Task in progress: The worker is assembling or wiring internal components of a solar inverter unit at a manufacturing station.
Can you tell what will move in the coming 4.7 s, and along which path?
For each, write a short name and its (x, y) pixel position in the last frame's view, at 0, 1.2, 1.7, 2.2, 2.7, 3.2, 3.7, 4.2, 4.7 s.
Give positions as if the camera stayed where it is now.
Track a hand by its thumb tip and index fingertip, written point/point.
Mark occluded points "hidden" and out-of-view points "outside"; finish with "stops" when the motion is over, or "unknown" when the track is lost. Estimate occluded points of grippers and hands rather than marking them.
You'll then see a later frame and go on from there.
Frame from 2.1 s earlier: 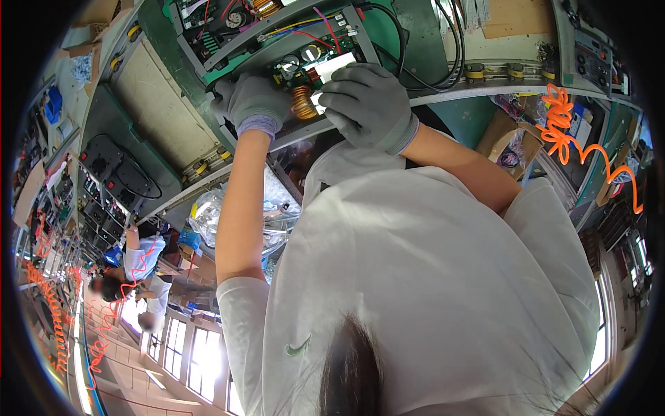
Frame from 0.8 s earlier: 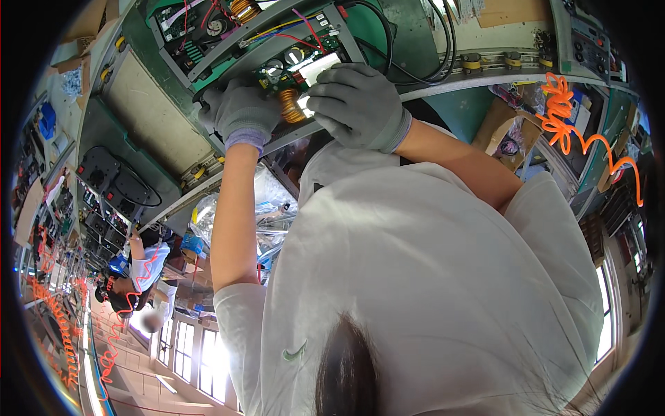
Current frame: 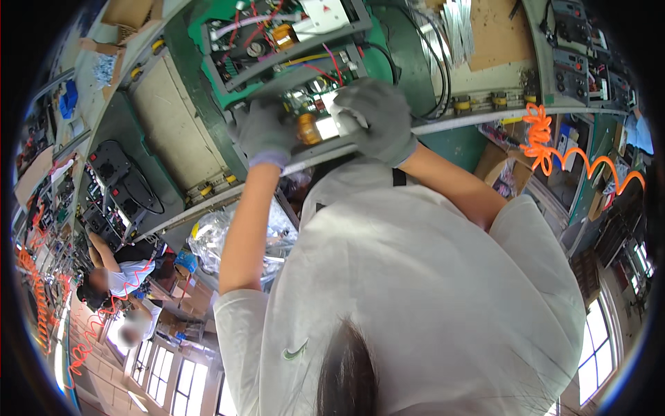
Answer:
open black inverter chassis: (310, 111) (305, 124) stops
left hand: (285, 118)/(279, 111) (196, 55)/(200, 52) (228, 52)/(226, 43) (216, 48)/(219, 48) (209, 46)/(210, 39) (221, 49)/(223, 52) (221, 43)/(222, 42) (220, 51)/(212, 45) (206, 70)/(207, 61)
right hand: (343, 116)/(340, 101) (257, 42)/(272, 29) (259, 44)/(265, 39) (250, 42)/(246, 33) (234, 56)/(231, 40) (243, 36)/(245, 14) (241, 27)/(243, 32) (231, 56)/(234, 44) (254, 38)/(250, 38)

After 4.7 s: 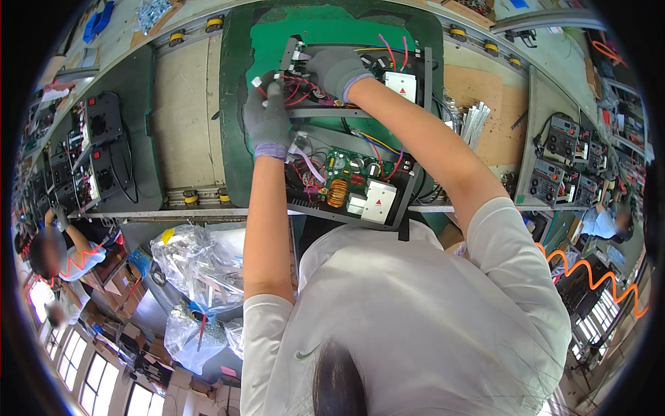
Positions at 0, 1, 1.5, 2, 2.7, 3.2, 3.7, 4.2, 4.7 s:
left hand: (273, 83)/(274, 73) (277, 86)/(274, 77) (262, 79)/(266, 70) (277, 84)/(280, 67) (270, 87)/(263, 70) (274, 89)/(272, 83) (277, 89)/(274, 83) (276, 89)/(270, 82) (299, 66)/(304, 47)
right hand: (320, 74)/(314, 72) (308, 69)/(308, 66) (288, 100)/(286, 85) (290, 90)/(290, 76) (309, 73)/(306, 65) (303, 76)/(305, 67) (304, 78)/(309, 68) (302, 79)/(301, 71) (317, 72)/(312, 62)

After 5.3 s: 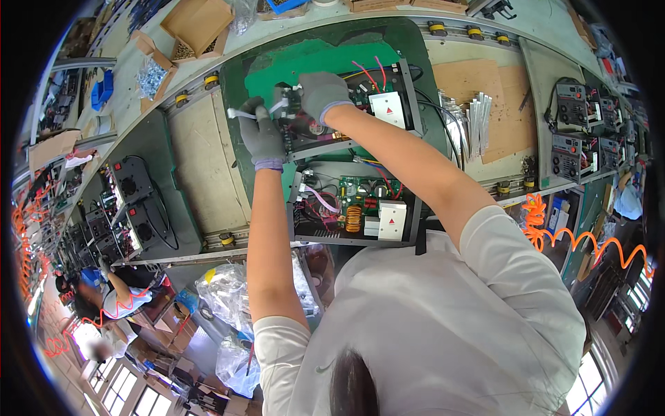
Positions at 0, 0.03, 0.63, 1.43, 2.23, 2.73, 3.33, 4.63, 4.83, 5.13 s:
left hand: (260, 107)/(261, 101) (262, 107)/(262, 100) (267, 108)/(266, 98) (289, 109)/(282, 103) (292, 113)/(287, 109) (265, 116)/(261, 104) (272, 111)/(267, 107) (312, 100)/(309, 94) (315, 113)/(308, 104) (316, 119)/(307, 113)
right hand: (301, 92)/(304, 87) (302, 92)/(304, 88) (302, 95)/(301, 88) (304, 104)/(302, 99) (301, 114)/(299, 109) (295, 115)/(296, 111) (297, 114)/(297, 111) (336, 84)/(334, 74) (363, 76)/(363, 69) (367, 74)/(366, 72)

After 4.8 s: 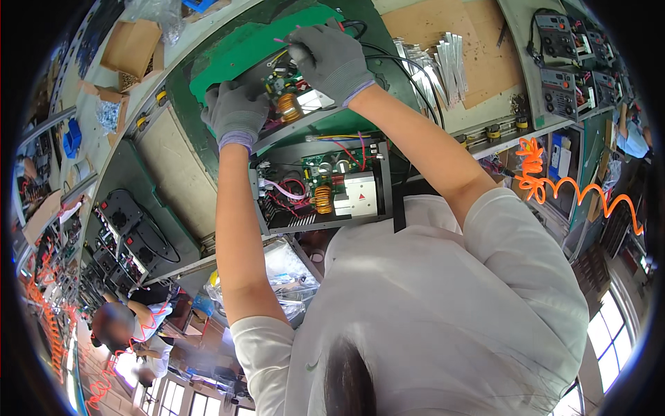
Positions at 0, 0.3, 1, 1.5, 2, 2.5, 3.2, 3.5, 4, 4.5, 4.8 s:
left hand: (260, 99)/(252, 92) (264, 104)/(255, 100) (267, 104)/(259, 101) (271, 104)/(267, 102) (272, 103)/(265, 101) (267, 97)/(256, 96) (303, 85)/(297, 89) (298, 86)/(288, 81) (305, 116)/(307, 105) (237, 104)/(252, 96) (217, 118)/(209, 119)
right hand: (291, 49)/(290, 41) (293, 47)/(293, 43) (289, 51)/(292, 47) (294, 47)/(293, 45) (292, 50)/(292, 45) (290, 47)/(289, 42) (293, 30)/(291, 23) (309, 46)/(309, 39) (338, 35)/(337, 30) (250, 107)/(245, 98) (237, 81)/(240, 77)

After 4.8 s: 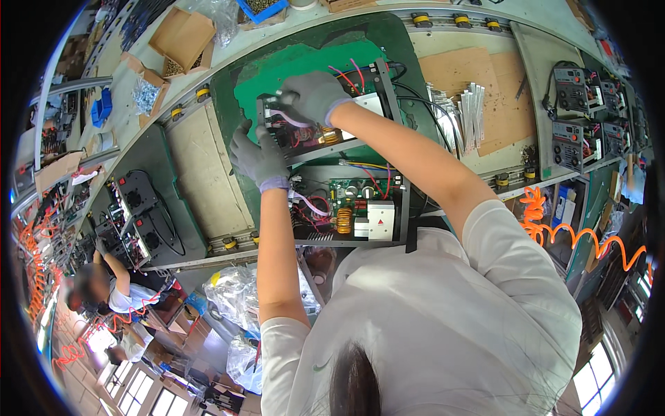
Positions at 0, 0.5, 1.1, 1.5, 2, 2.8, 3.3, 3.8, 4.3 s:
left hand: (258, 128)/(249, 127) (267, 126)/(255, 122) (271, 125)/(257, 122) (275, 124)/(260, 120) (277, 125)/(259, 121) (275, 126)/(257, 125) (344, 118)/(339, 113) (334, 103)/(329, 101) (337, 117)/(329, 115)
right hand: (283, 98)/(286, 95) (285, 95)/(285, 92) (282, 98)/(282, 95) (282, 94)/(283, 90) (280, 99)/(281, 93) (274, 91)/(264, 86) (372, 67)/(372, 59) (371, 70)/(370, 61) (344, 88)/(346, 75)

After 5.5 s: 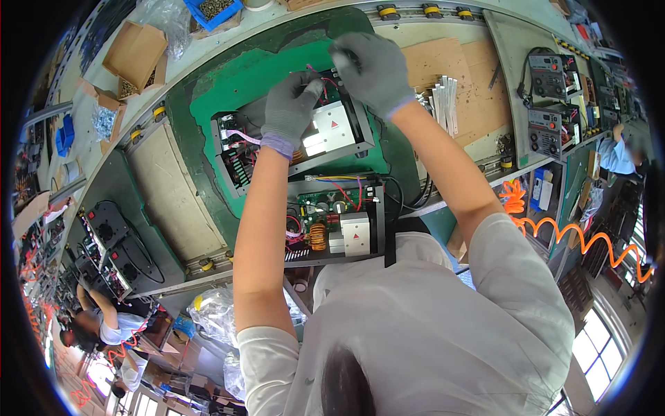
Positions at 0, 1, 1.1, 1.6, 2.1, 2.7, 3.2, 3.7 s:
left hand: (321, 84)/(320, 82) (313, 83)/(307, 80) (313, 83)/(307, 80) (266, 93)/(260, 87) (277, 96)/(270, 94) (275, 96)/(271, 95) (276, 93)/(267, 94) (273, 85)/(263, 87)
right hand: (334, 62)/(329, 52) (328, 81)/(325, 76) (326, 81)/(322, 76) (327, 82)/(323, 75) (333, 81)/(330, 71) (332, 86)/(329, 80) (333, 85)/(333, 80) (336, 88)/(335, 81)

